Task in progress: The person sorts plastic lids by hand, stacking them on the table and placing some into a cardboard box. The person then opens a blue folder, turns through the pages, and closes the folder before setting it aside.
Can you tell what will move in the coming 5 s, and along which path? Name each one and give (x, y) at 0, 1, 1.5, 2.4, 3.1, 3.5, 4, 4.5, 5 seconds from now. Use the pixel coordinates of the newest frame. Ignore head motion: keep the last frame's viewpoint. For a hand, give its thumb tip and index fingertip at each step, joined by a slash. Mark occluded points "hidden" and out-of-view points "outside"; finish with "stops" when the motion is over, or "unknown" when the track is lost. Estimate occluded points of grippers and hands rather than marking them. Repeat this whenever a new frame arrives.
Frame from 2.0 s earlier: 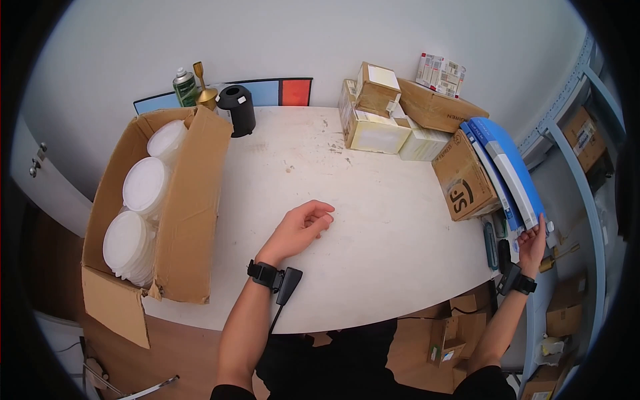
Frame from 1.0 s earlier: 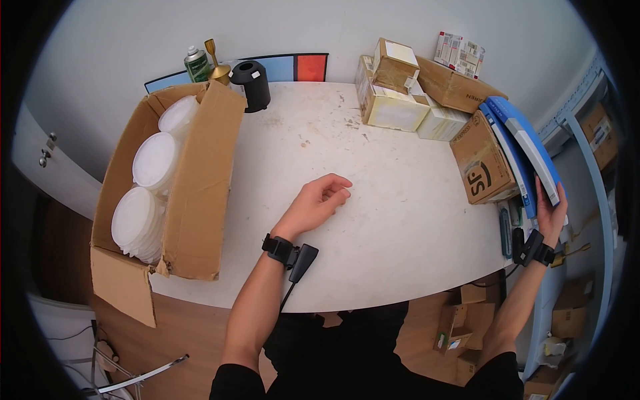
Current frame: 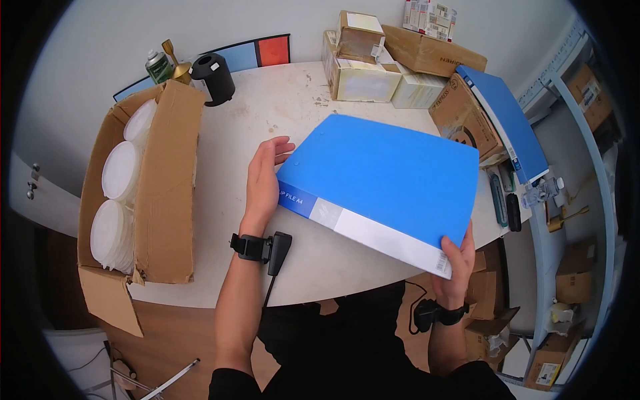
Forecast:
blue clip folder: (385, 188) (360, 212) (349, 221) (314, 236) (292, 234) (326, 230) (335, 228) (349, 210) (335, 202)
stack of printed white pages: hidden hidden hidden (369, 216) (356, 225) (389, 213) (408, 211) (420, 202) (407, 203)
left hand: (269, 139)/(286, 139) (293, 167)/(286, 143) (290, 165)/(285, 144) (246, 139)/(267, 140) (256, 145)/(268, 146) (268, 143)/(282, 149) (256, 135)/(274, 137) (220, 168)/(231, 151) (313, 307)/(309, 287)
right hand: (446, 239)/(452, 207) (414, 196)/(421, 192) (412, 225)/(425, 231) (373, 201)/(363, 176) (398, 217)/(399, 216) (415, 207)/(412, 210) (445, 199)/(441, 200) (459, 200)/(465, 203) (447, 210)/(452, 208)

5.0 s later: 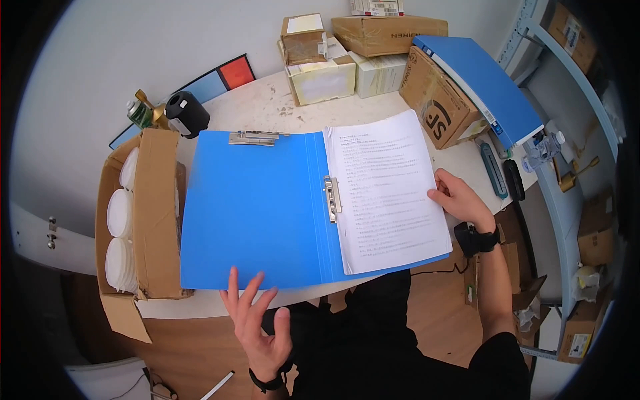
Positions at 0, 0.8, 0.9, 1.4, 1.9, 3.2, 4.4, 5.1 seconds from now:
blue clip folder: (312, 205) (313, 212) (312, 212) (316, 218) stops
stack of printed white pages: (388, 192) (387, 189) (388, 193) (382, 192) (344, 201) (335, 206) stops
left hand: (283, 307)/(276, 289) (323, 284)/(313, 260) (327, 284)/(316, 259) (330, 282)/(319, 257) (315, 286)/(311, 278) (273, 282)/(268, 269) stops
right hand: (428, 193)/(434, 190) (447, 214)/(448, 219) (444, 221)/(447, 225) (376, 254)/(391, 226) (328, 284)/(331, 262) (428, 227)/(435, 210) (441, 216)/(448, 211) (450, 219)/(453, 214)

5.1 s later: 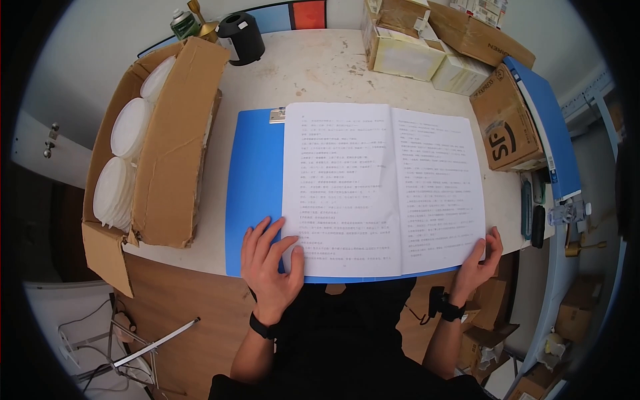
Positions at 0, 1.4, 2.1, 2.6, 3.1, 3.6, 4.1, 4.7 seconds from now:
left hand: (294, 249)/(293, 240) (294, 247)/(292, 240) (293, 249)/(292, 241) (292, 248)/(293, 240) (300, 251)/(292, 237) (280, 254)/(284, 241) (287, 251)/(283, 260) (286, 256)/(279, 270)
right hand: (482, 241)/(487, 237) (482, 240)/(481, 242) (440, 247)/(445, 239) (431, 250)/(430, 232) (388, 249)/(389, 224) (376, 248)/(378, 219) (375, 247)/(377, 221) (375, 248)/(376, 226)

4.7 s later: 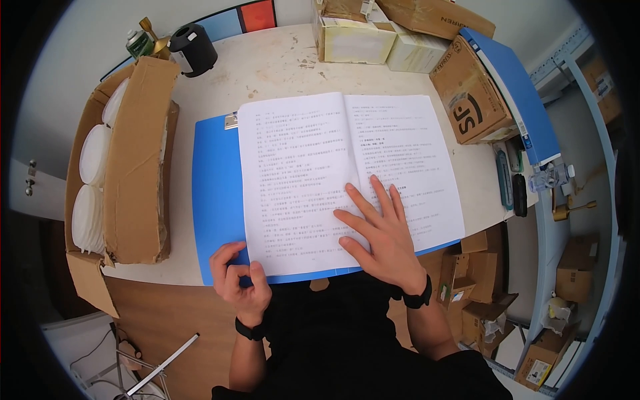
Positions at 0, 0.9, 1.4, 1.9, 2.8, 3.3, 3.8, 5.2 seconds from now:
left hand: (255, 259)/(250, 274) (254, 256)/(251, 274) (254, 255)/(252, 271) (255, 255)/(253, 271) (257, 256)/(252, 270) (266, 273)/(257, 289) (395, 357)/(389, 353) (450, 376)/(447, 375)
right hand: (342, 239)/(340, 217) (342, 239)/(341, 216) (342, 238)/(342, 215) (343, 238)/(342, 216) (376, 234)/(383, 228) (373, 227)/(379, 228) (372, 226)/(378, 229) (377, 227)/(384, 235)

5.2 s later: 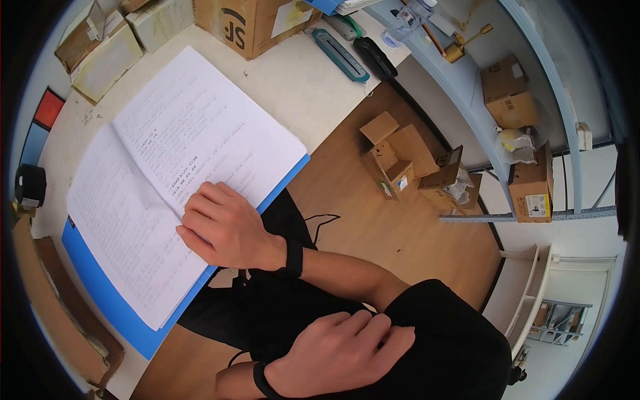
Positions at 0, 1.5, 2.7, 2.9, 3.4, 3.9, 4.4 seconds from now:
left hand: (392, 332)/(380, 339) (134, 304)/(146, 321) (136, 302)/(147, 316) (136, 301)/(147, 316) (135, 302)/(147, 317) stops
right hand: (184, 226)/(196, 228) (248, 158)/(248, 150) (273, 145)/(283, 119) (272, 145)/(281, 122) (279, 144)/(288, 126) (287, 146)/(291, 132) (293, 148)/(295, 136)

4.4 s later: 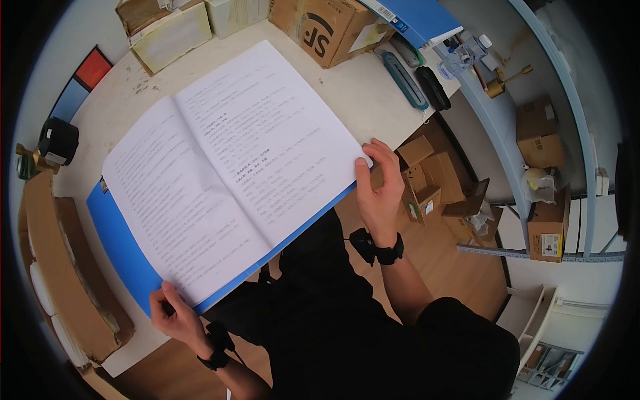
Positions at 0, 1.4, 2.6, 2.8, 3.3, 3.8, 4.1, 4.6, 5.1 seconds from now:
right hand: (362, 161)/(365, 150) (361, 136)/(371, 123) (352, 168)/(358, 161) (352, 169)/(357, 163) (350, 173)/(356, 166) (347, 195)/(352, 193) (302, 246)/(305, 243) (287, 290)/(282, 289) (286, 289)/(283, 290)

